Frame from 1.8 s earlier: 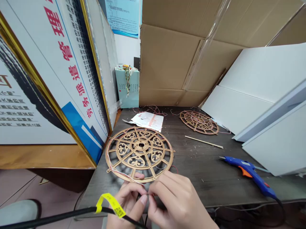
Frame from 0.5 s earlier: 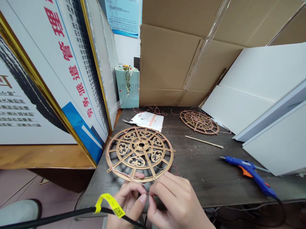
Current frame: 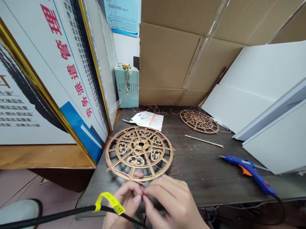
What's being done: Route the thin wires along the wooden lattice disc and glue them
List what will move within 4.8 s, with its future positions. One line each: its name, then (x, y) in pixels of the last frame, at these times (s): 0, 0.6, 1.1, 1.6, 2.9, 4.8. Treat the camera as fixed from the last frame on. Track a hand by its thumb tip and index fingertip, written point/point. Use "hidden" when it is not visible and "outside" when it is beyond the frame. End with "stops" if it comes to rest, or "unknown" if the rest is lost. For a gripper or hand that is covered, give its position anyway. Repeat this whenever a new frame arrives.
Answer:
thin red and white wires: (142, 185) (142, 185) (143, 185) (147, 177) (152, 183) (151, 211)
right hand: (150, 194)/(145, 198) (149, 196)/(146, 193) (156, 192)/(151, 198) (157, 172)/(156, 178) (155, 186)/(155, 184) (177, 206)/(177, 219)

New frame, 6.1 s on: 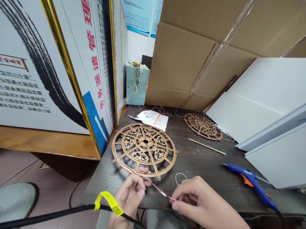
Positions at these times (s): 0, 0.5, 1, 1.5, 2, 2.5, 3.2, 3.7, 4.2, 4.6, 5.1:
thin red and white wires: (159, 190) (154, 164) (155, 171) (151, 173) (152, 165) (152, 165) (151, 166) (151, 170) (151, 173) (151, 171) (154, 164)
left hand: (142, 186)/(143, 190) (143, 186)/(143, 190) (141, 186)/(142, 191) (145, 185)/(143, 190) (143, 186)/(143, 190) (143, 185)/(143, 190) (144, 186)/(144, 190) (142, 186)/(143, 191) (145, 185)/(144, 189) (145, 179)/(144, 180) (156, 181)/(152, 172)
right hand: (172, 205)/(171, 207) (166, 160)/(161, 160) (166, 170)/(163, 167) (159, 177)/(155, 179) (160, 170)/(159, 172) (157, 171)/(158, 173) (158, 173)/(159, 176) (160, 174)/(158, 178) (159, 175)/(158, 178) (160, 174)/(157, 176) (212, 166)/(212, 163)

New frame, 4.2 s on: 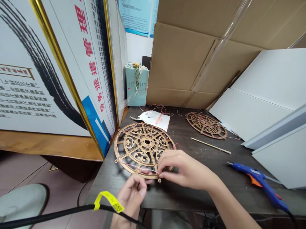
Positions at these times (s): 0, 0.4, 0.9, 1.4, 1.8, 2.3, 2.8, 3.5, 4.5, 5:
thin red and white wires: (153, 174) (152, 171) (155, 165) (156, 167) (159, 165) (157, 167) (157, 170) (157, 171) stops
blue hot glue gun: (254, 176) (254, 176) (254, 176) (234, 170) (224, 168) (190, 164) (190, 166) (190, 167) (193, 169) (214, 166)
left hand: (146, 185)/(146, 190) (146, 180)/(146, 181) (157, 181)/(154, 172) (160, 177)/(152, 170) (160, 178)/(154, 171) (159, 179)/(153, 172) stops
right hand: (161, 175)/(160, 178) (162, 174)/(158, 177) (215, 165)/(216, 163) unknown

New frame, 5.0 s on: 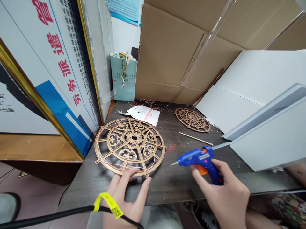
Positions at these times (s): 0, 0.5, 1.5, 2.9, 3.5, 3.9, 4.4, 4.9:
blue hot glue gun: (199, 159) (213, 153) (210, 155) (210, 155) hidden hidden hidden hidden
left hand: (144, 179)/(138, 171) (146, 177)/(140, 170) (140, 179)/(139, 174) (138, 176)/(147, 169) (137, 177)/(146, 170) (140, 180)/(147, 174) (134, 182)/(145, 175) (133, 181)/(145, 177)
right hand: (197, 166)/(209, 163) (206, 155)/(217, 157) (154, 176)/(149, 174) (152, 170)/(151, 171) (151, 170)/(151, 172) (149, 175)/(152, 174) (165, 175)/(170, 177) (182, 172)/(187, 182)

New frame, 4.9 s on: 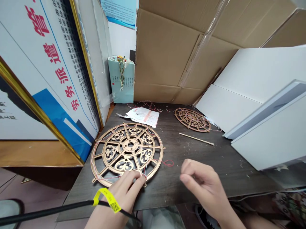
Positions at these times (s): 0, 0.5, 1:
right hand: (181, 173)/(187, 184) (149, 178)/(153, 178) (151, 177)/(153, 179)

